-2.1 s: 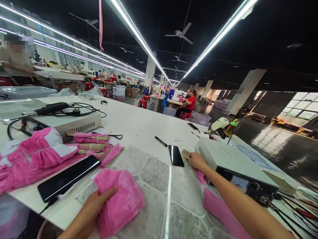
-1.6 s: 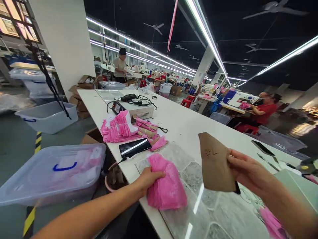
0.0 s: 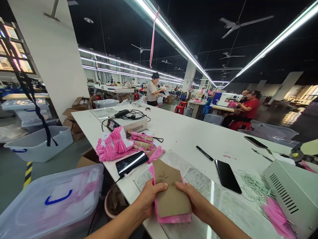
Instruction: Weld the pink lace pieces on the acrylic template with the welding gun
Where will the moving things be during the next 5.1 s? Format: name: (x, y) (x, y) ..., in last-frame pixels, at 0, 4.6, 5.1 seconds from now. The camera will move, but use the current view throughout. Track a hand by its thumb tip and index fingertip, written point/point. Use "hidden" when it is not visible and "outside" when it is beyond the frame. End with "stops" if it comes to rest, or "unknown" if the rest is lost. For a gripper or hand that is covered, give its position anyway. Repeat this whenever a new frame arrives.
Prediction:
stack of pink lace pieces: (169, 196) (150, 214) hidden
brown cardboard size label: (170, 189) (150, 208) hidden
left hand: (169, 186)/(169, 181) (154, 204)/(160, 198) unknown
right hand: (173, 182)/(166, 184) (174, 218)/(165, 211) unknown

